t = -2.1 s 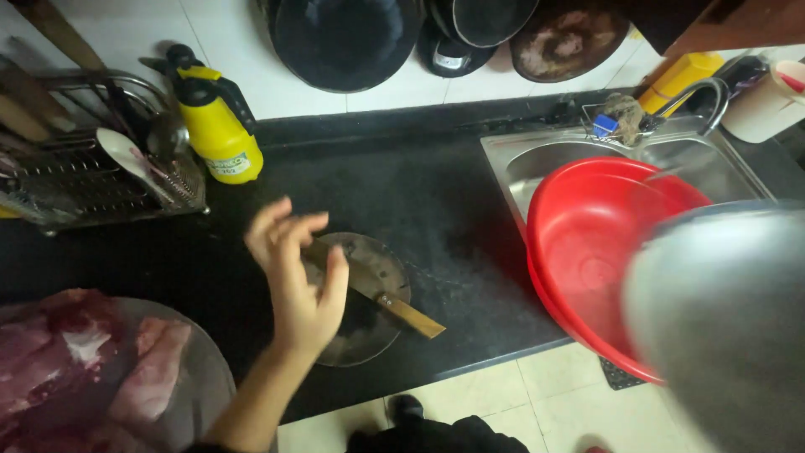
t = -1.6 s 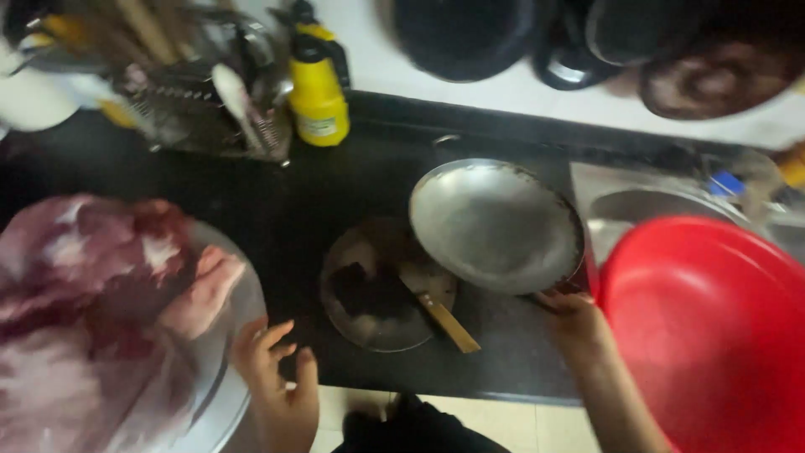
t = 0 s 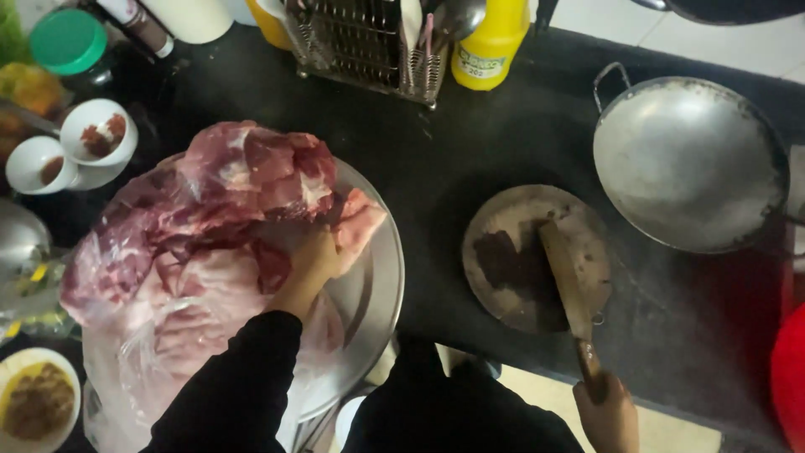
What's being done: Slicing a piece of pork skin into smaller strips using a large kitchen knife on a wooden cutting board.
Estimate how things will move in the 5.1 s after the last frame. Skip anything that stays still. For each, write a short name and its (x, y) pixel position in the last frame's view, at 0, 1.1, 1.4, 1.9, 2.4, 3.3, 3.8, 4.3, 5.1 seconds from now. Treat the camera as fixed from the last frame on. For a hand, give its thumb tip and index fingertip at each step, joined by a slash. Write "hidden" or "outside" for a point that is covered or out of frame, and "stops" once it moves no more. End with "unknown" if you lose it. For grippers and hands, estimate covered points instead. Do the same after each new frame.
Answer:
large wooden-handled knife: (572, 299) outside outside outside outside outside outside outside (736, 246)
piece of pink pork skin: (356, 228) (396, 246) (510, 236) (556, 260) (549, 259) (624, 262) (546, 259) (547, 260) (545, 254)
left hand: (367, 223)/(338, 216) (393, 215)/(377, 219) (517, 221)/(510, 218) (513, 271)/(513, 261) (529, 242)/(512, 244) (607, 255)/(594, 256) (495, 258)/(493, 243) (517, 234)/(505, 233) (505, 236)/(488, 206)
right hand: (580, 387)/(593, 384) (632, 418)/(633, 395) (658, 441)/(661, 417) (672, 447)/(675, 426) (640, 424)/(639, 413) (655, 427)/(647, 415) (605, 403)/(610, 381) (607, 356)/(618, 331) (589, 319)/(598, 314)

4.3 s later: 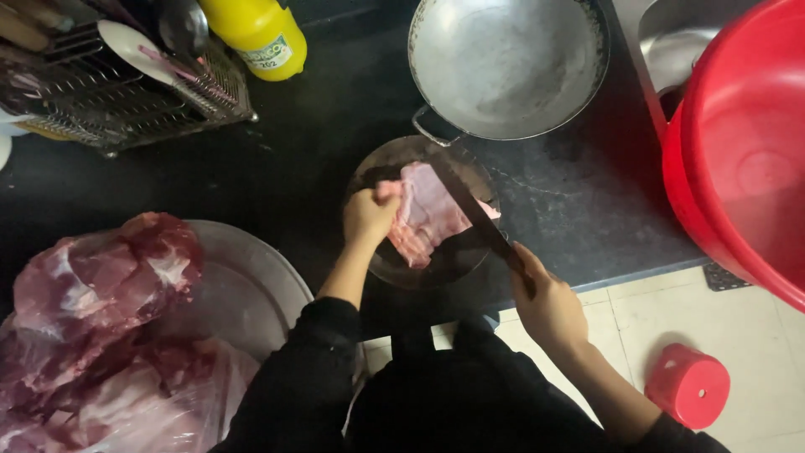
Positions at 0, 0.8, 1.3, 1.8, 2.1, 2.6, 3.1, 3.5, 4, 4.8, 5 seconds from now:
large wooden-handled knife: (475, 214) (502, 176) (535, 170) (587, 66) (568, 57) (553, 154) (470, 237) (512, 253) (581, 304) (599, 248) (576, 345)
piece of pink pork skin: (430, 211) (416, 212) (412, 234) (415, 226) (418, 223) (417, 235) (411, 231) (421, 225) (432, 223) stops
left hand: (394, 200)/(388, 203) (379, 211)/(348, 192) (377, 237)/(345, 217) (379, 238)/(359, 219) (383, 236)/(362, 217) (381, 245)/(358, 228) (414, 247)/(387, 216) (433, 267)/(434, 251) (436, 244)/(431, 244) (437, 276)/(440, 267) (433, 276)/(436, 269)
right hand: (508, 279)/(511, 249) (492, 245)/(498, 236) (511, 241)/(520, 248) (528, 98)/(539, 96) (506, 91)/(520, 91) (513, 235)/(527, 245) (514, 316)/(511, 274) (545, 339)/(547, 310) (603, 361)/(599, 351) (598, 313)/(610, 309) (582, 408)/(588, 389)

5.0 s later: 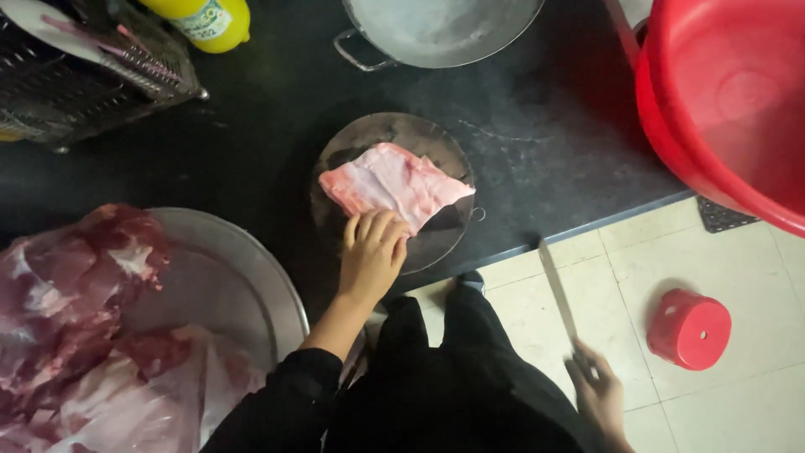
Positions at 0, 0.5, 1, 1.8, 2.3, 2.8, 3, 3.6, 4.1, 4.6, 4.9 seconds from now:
large wooden-handled knife: (560, 296) (412, 192) (455, 188) (435, 226) (404, 199) (414, 221) (385, 185) (384, 182) (386, 195) (400, 212) (417, 237)
left hand: (400, 238)/(403, 231) (400, 244)/(396, 233) (396, 249)/(394, 236) (394, 228)/(387, 211) (391, 227)/(373, 197) (389, 227)/(370, 195) (387, 229)/(370, 197) (375, 219)/(356, 186) stops
right hand: (568, 357)/(574, 338) (473, 272)/(472, 230) (497, 263)/(496, 222) (488, 277)/(479, 242) (448, 253)/(445, 219) (459, 282)/(452, 240) (430, 244)/(422, 206) (423, 237)/(418, 204) (429, 250)/(422, 215) (450, 275)/(441, 241) (465, 296)/(457, 261)

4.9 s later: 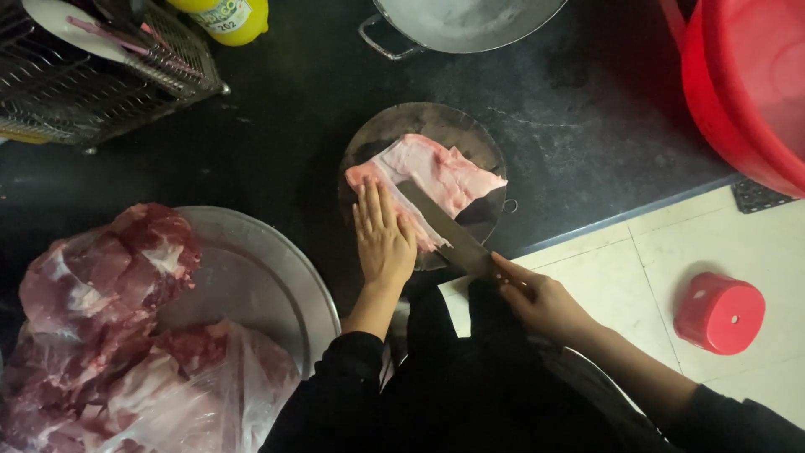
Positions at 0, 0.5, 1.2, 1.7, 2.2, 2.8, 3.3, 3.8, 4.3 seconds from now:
large wooden-handled knife: (450, 232) (481, 270) (530, 262) (471, 206) (437, 206) (421, 203) (423, 208) (420, 205) (410, 190)
left hand: (401, 218)/(382, 184) (406, 220)/(415, 199) (390, 287)/(397, 281) (405, 199)/(397, 193) (376, 186)/(355, 165) (370, 191)/(347, 162) (363, 198)/(338, 168) (373, 187)/(354, 159) (373, 192)/(355, 162)
right hand: (502, 291)/(491, 254) (541, 330)/(527, 288) (592, 338)/(589, 298) (527, 286)/(527, 242) (492, 272)/(485, 233) (472, 263)/(463, 226) (472, 270)/(465, 235) (469, 267)/(460, 231) (458, 244)/(448, 216)

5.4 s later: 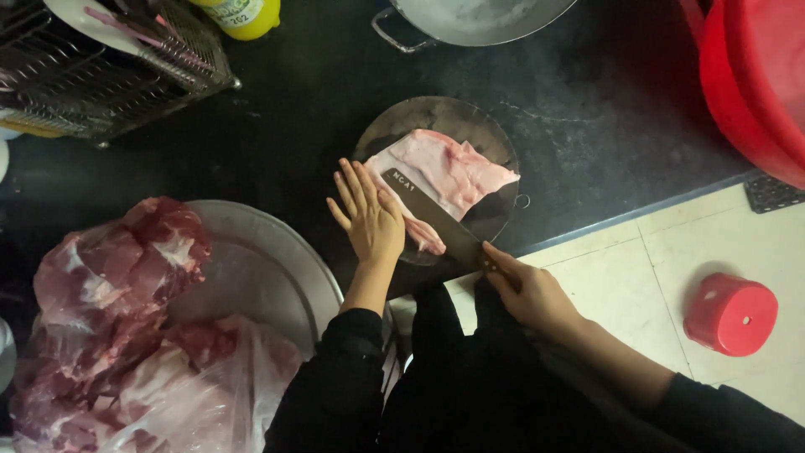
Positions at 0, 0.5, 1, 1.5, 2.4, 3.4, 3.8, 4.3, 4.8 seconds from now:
large wooden-handled knife: (438, 220) (465, 253) (529, 293) (424, 202) (459, 198) (424, 209) (417, 208) (415, 207) (446, 239)
left hand: (380, 195)/(356, 165) (380, 207)/(381, 173) (387, 206)/(383, 213) (381, 195)/(372, 197) (421, 242)/(430, 236) (380, 195)/(377, 199) (381, 197)/(379, 201) (380, 199)/(376, 204) (375, 205)/(373, 207)
right hand: (490, 276)/(481, 243) (523, 312)/(513, 272) (591, 351)/(585, 317) (478, 262)/(471, 225) (507, 263)/(502, 224) (478, 276)/(471, 238) (469, 269)/(461, 230) (464, 264)/(458, 229) (501, 304)/(494, 266)

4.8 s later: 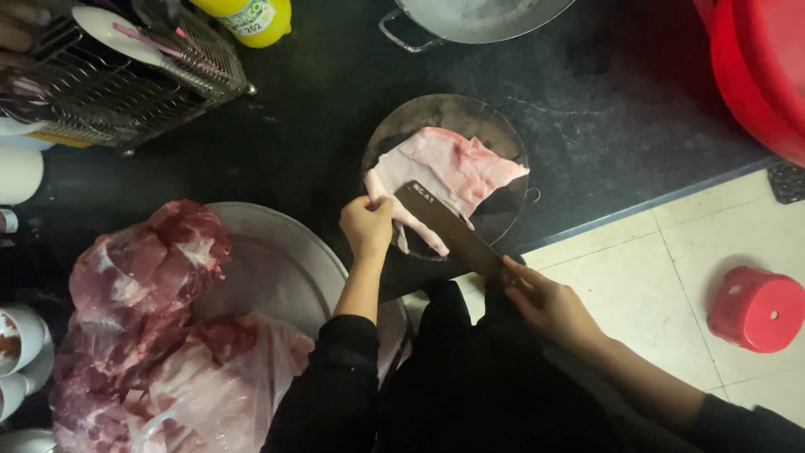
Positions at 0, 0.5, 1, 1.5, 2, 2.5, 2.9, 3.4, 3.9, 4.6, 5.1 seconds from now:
large wooden-handled knife: (454, 233) (472, 222) (423, 207) (419, 208) (411, 199) (479, 182) (562, 185) (613, 193) (631, 183) (519, 188) (501, 190)
piece of pink pork skin: (440, 180) (437, 179) (440, 178) (439, 180) (438, 179) (429, 186) (435, 182) (435, 202) (495, 152) (444, 173) (451, 173)
left hand: (384, 202)/(382, 204) (377, 188)/(371, 188) (370, 181)/(368, 184) (371, 181)/(369, 182) (372, 186)/(366, 186) (361, 189)/(344, 182) (470, 183)/(477, 149) (460, 184)/(454, 182) (469, 105)/(460, 98) (431, 205)/(396, 193) (431, 206)/(430, 189)
right hand: (510, 295)/(502, 258) (532, 295)/(527, 253) (480, 268)/(469, 230) (477, 270)/(470, 232) (459, 256)/(450, 223) (526, 262)/(527, 221) (589, 278)/(604, 240) (631, 293)/(647, 258) (643, 276)/(657, 242) (565, 271)/(569, 234) (532, 265)/(539, 225)

